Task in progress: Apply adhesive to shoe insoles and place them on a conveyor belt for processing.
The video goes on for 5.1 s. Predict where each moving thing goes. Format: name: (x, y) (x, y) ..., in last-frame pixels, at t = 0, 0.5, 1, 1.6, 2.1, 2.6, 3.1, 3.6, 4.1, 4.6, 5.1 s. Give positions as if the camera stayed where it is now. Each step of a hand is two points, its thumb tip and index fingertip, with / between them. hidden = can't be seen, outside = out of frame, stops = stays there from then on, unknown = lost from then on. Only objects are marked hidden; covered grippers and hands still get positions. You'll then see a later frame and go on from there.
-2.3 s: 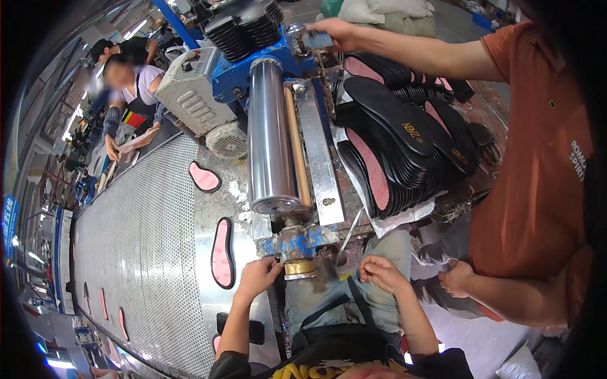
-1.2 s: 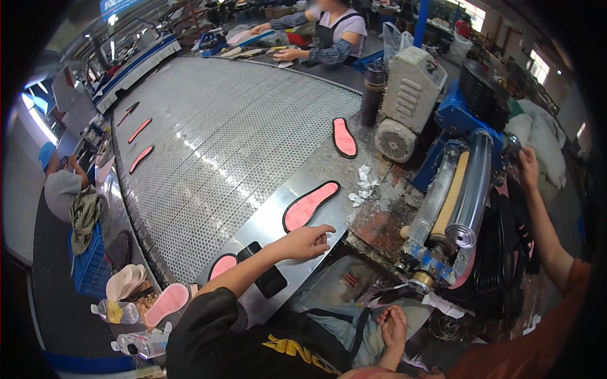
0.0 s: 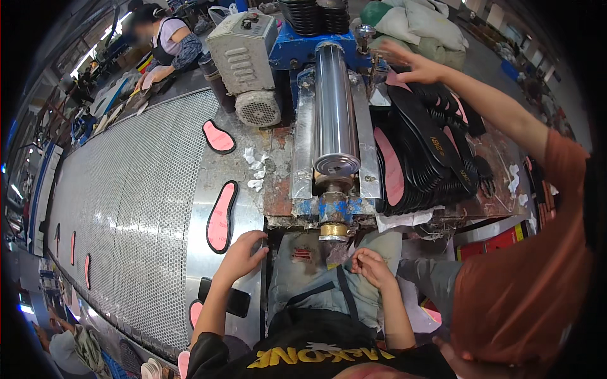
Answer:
all-pink insole with gold logo: (184, 364) (184, 364) (184, 364) (184, 364) (184, 364) (184, 364) (184, 369) (154, 368) (156, 349) (441, 124) (334, 103)
left hand: (267, 250)/(265, 236) (266, 248)/(266, 234) (270, 247)/(269, 234) (236, 277)/(227, 267) (231, 311)/(221, 303) (211, 360)/(202, 360) (193, 361)/(179, 349) (160, 361)/(148, 348) (128, 307)/(128, 257) (265, 150)/(275, 108) (292, 151)/(300, 98)
right hand: (360, 255)/(356, 257) (360, 255)/(356, 258) (363, 258)/(359, 260) (331, 246)/(336, 251) (328, 248)/(334, 253) (327, 247)/(332, 251) (328, 247)/(332, 251) (334, 269)/(335, 266) (301, 301)/(312, 211) (484, 154)/(475, 141) (394, 115)/(384, 115)

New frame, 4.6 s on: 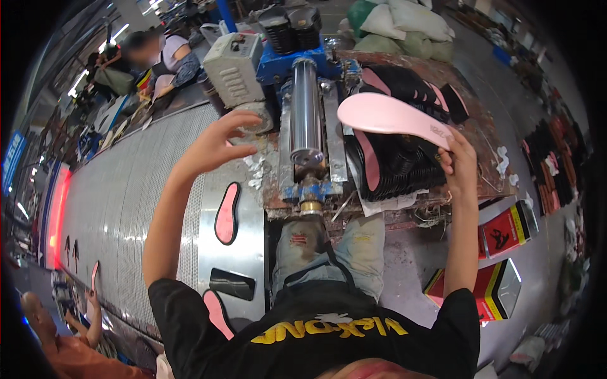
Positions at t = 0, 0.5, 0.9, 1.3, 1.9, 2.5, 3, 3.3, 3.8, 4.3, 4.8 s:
all-pink insole with gold logo: (396, 117) (288, 112) (234, 140) (184, 169) (153, 253) (138, 287) (115, 304) stops
left hand: (255, 153)/(261, 120) (279, 152)/(283, 109) (243, 171)/(248, 135) (217, 183)/(217, 164) (158, 256)/(162, 249) (148, 292)/(153, 291) (256, 233)/(261, 238) (276, 236)/(277, 243) (280, 241)/(280, 248) stops
right hand: (448, 137)/(441, 127) (359, 114)/(353, 115) (379, 146)/(373, 141) (370, 232)/(365, 231) (344, 245)/(341, 246) (338, 248)/(335, 249) (343, 232)/(353, 235) (342, 235)/(352, 235) (341, 228)/(344, 226) (338, 232)/(338, 228) (338, 233)/(338, 228)

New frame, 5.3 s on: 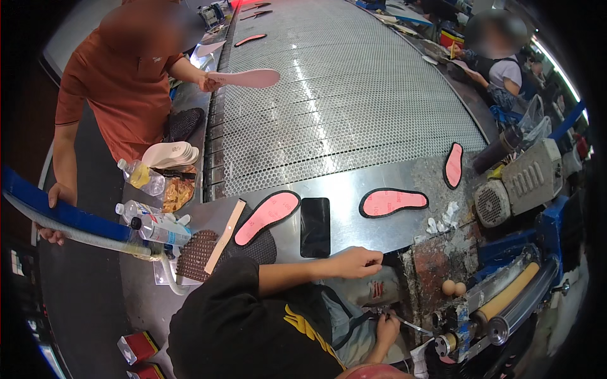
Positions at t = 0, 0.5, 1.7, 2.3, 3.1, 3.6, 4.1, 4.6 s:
black insole with pink underside: (267, 217) (267, 217) (267, 217) (262, 209) (374, 337) (464, 339) (509, 346) (509, 339)
left hand: (380, 268)/(371, 266) (381, 266)/(372, 266) (330, 243)/(334, 232) (261, 221)/(252, 189) (361, 356)/(416, 340) (422, 361)/(494, 335) (502, 258)/(525, 248) (501, 270)/(522, 255)
right hand: (384, 315)/(387, 312) (385, 314)/(388, 312) (386, 312)/(388, 310) (384, 310)/(386, 308) (374, 365)/(402, 358) outside outside/(509, 375) (494, 378)/(509, 369)

